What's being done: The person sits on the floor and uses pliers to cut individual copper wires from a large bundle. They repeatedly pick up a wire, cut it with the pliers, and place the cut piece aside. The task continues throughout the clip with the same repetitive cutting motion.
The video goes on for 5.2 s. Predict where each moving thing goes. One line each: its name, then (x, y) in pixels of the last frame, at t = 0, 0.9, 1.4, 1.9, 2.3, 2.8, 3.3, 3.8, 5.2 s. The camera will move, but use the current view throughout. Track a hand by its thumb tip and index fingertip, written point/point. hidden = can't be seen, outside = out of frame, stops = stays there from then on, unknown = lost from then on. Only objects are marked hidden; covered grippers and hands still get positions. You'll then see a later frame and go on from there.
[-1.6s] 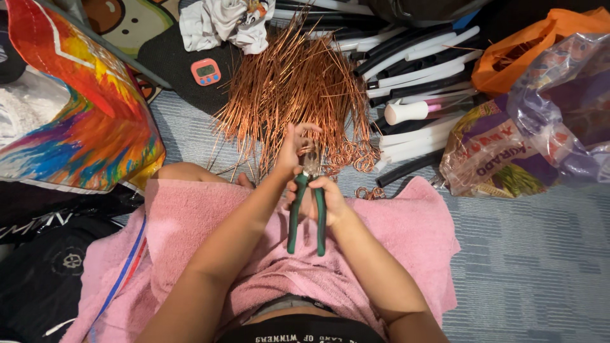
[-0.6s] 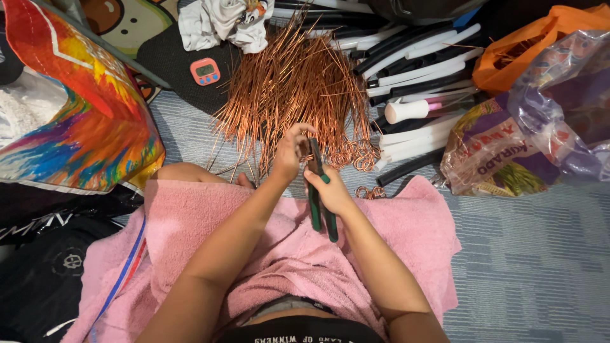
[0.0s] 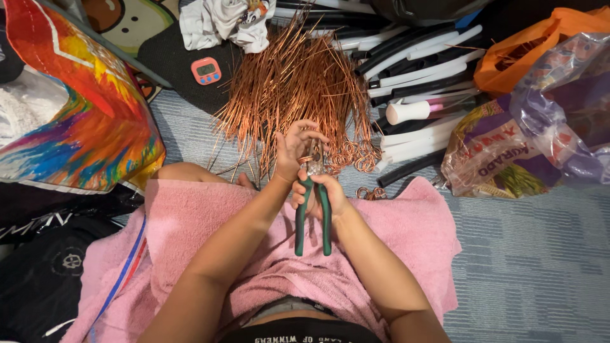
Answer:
green-handled pliers: (314, 192) (325, 185) (323, 186) (323, 184) (326, 179) (323, 184) (324, 183) (323, 183) (321, 189)
coiled copper wire piece: (308, 152) (321, 151) (313, 151) (312, 152) (325, 142) (323, 148) (322, 147) (324, 145) (314, 149)
left hand: (274, 132)/(314, 127) (318, 140)/(321, 129) (320, 138)/(306, 122) (308, 135)/(302, 115) (315, 137)/(320, 113) (301, 149)/(323, 117) (301, 137)/(329, 124) (306, 134)/(324, 128) (312, 151)/(316, 145)
right hand: (315, 176)/(306, 178) (323, 169)/(311, 169) (315, 176)/(306, 170) (314, 176)/(310, 174) (327, 164)/(318, 165) (321, 176)/(313, 174) (322, 177)/(314, 174) (325, 174)/(313, 170) (319, 172)/(302, 169)

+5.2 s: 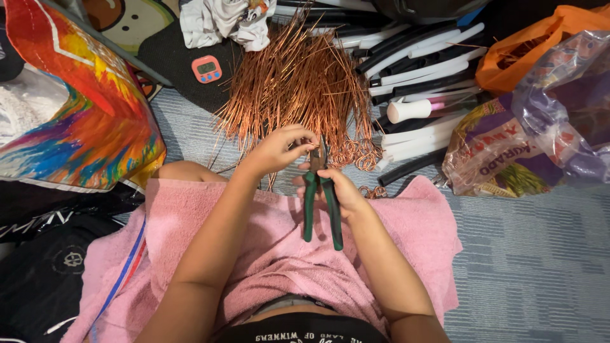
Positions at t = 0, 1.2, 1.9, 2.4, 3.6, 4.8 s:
green-handled pliers: (320, 188) (325, 180) (322, 180) (324, 185) (379, 168) (389, 164)
left hand: (312, 150)/(315, 143) (328, 157)/(321, 112) (318, 149)/(327, 124) (320, 142)/(323, 125) (303, 138)/(299, 128) (278, 136)/(282, 131)
right hand: (319, 171)/(302, 167) (320, 165)/(311, 168) (316, 171)/(308, 165) (327, 163)/(311, 164) (388, 158)/(373, 136) (397, 148)/(386, 141)

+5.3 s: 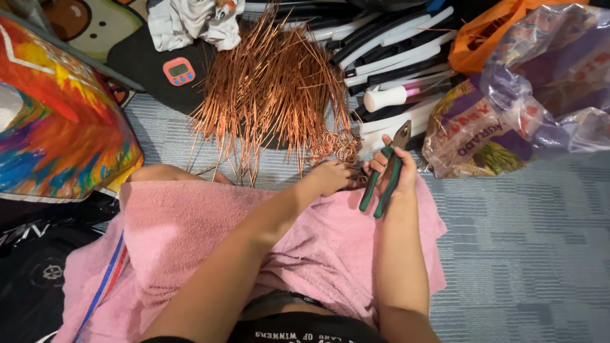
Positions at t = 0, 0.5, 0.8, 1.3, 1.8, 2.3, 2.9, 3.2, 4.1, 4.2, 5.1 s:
green-handled pliers: (389, 164) (387, 165) (386, 165) (382, 163) (379, 164) (378, 165) (376, 165) (378, 164) (371, 164) stops
small bunch of copper rings: (353, 178) (343, 172) (325, 156) hidden hidden hidden hidden hidden hidden hidden hidden
copper wire ring: hidden hidden (318, 191) (318, 191) (325, 185) (312, 171) hidden hidden hidden hidden hidden
left hand: (340, 186)/(352, 185) (332, 184)/(341, 180) (316, 164)/(328, 151) (254, 130)/(250, 119) (317, 201)/(327, 199) (306, 178)/(306, 173) (308, 193)/(308, 187) (312, 156)/(316, 158) (253, 122)/(242, 113) (255, 122)/(241, 113) (248, 123)/(244, 122)
right hand: (397, 149)/(385, 137) (394, 149)/(383, 139) (393, 149)/(383, 140) (399, 148)/(376, 140) (394, 149)/(384, 148) (393, 150)/(384, 149) (391, 151)/(383, 150) (391, 151)/(384, 151) (386, 148)/(379, 148) stops

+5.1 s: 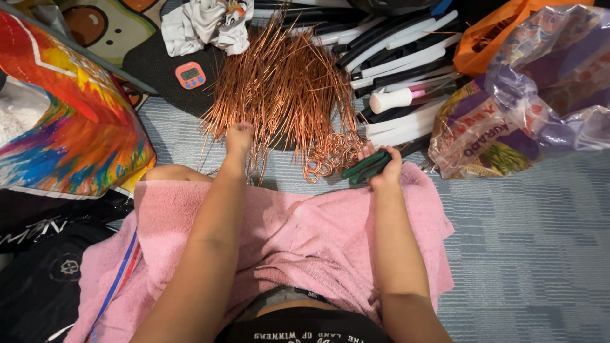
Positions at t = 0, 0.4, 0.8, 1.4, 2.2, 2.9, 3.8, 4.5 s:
green-handled pliers: (376, 162) (377, 163) (376, 162) (374, 160) (372, 161) (370, 161) (351, 149) (349, 148)
long copper wire strand: hidden hidden hidden (256, 142) (293, 154) (295, 161) (285, 122) (284, 123)
left hand: (254, 124)/(250, 122) (251, 138)/(249, 126) (255, 136)/(222, 121) (267, 128)/(237, 117) (310, 145)/(286, 128) (278, 130)/(292, 131) (278, 125)/(273, 123) (279, 125)/(273, 123)
right hand: (388, 147)/(381, 147) (389, 147)/(382, 148) (388, 146)/(381, 147) (387, 145)/(380, 145) (385, 145)/(379, 146) (382, 144)/(372, 144) (338, 148)/(347, 137) (338, 146)/(349, 139)

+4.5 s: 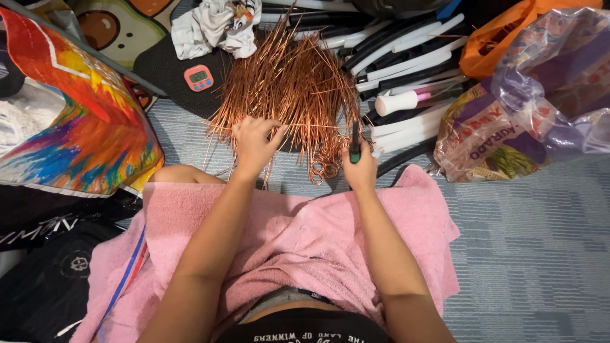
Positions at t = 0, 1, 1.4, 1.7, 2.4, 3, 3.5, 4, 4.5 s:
green-handled pliers: (356, 151) (325, 153) (302, 167) (296, 172) (317, 169) (350, 156) (355, 152) (366, 146) (393, 144)
long copper wire strand: (291, 126) (275, 111) (274, 115) (287, 119) (336, 103) (307, 119) (313, 128) (321, 136) (316, 145)
left hand: (285, 128)/(280, 126) (263, 110)/(263, 111) (255, 113)/(277, 120) (279, 115)/(292, 128) (284, 115)/(302, 114) (263, 109)/(296, 99) (270, 111)/(307, 127) (318, 164)/(327, 153) (313, 156)/(300, 146)
right hand: (344, 148)/(355, 142) (312, 160)/(315, 145) (298, 166)/(297, 154) (300, 168)/(295, 157) (313, 176)/(314, 163) (339, 160)/(335, 157) (344, 148)/(343, 144) (351, 148)/(358, 133) (383, 137)/(382, 133)

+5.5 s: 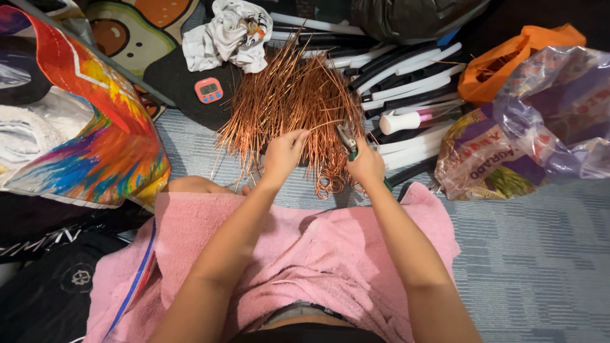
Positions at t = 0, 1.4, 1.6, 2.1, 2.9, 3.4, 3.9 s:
green-handled pliers: (356, 154) (347, 159) (348, 160) (355, 156) (351, 159) (342, 160) (328, 184)
long copper wire strand: (311, 130) (315, 132) (315, 132) (320, 136) (311, 128) (319, 136) (312, 145)
left hand: (308, 132)/(306, 129) (310, 139)/(312, 133) (310, 140)/(310, 133) (313, 143)/(315, 136) (305, 135)/(306, 129) (311, 144)/(313, 136) (299, 143)/(307, 150)
right hand: (351, 158)/(355, 142) (335, 159)/(334, 143) (337, 157)/(332, 137) (344, 157)/(339, 140) (341, 157)/(340, 147) (330, 160)/(330, 147) (330, 183)/(325, 170)

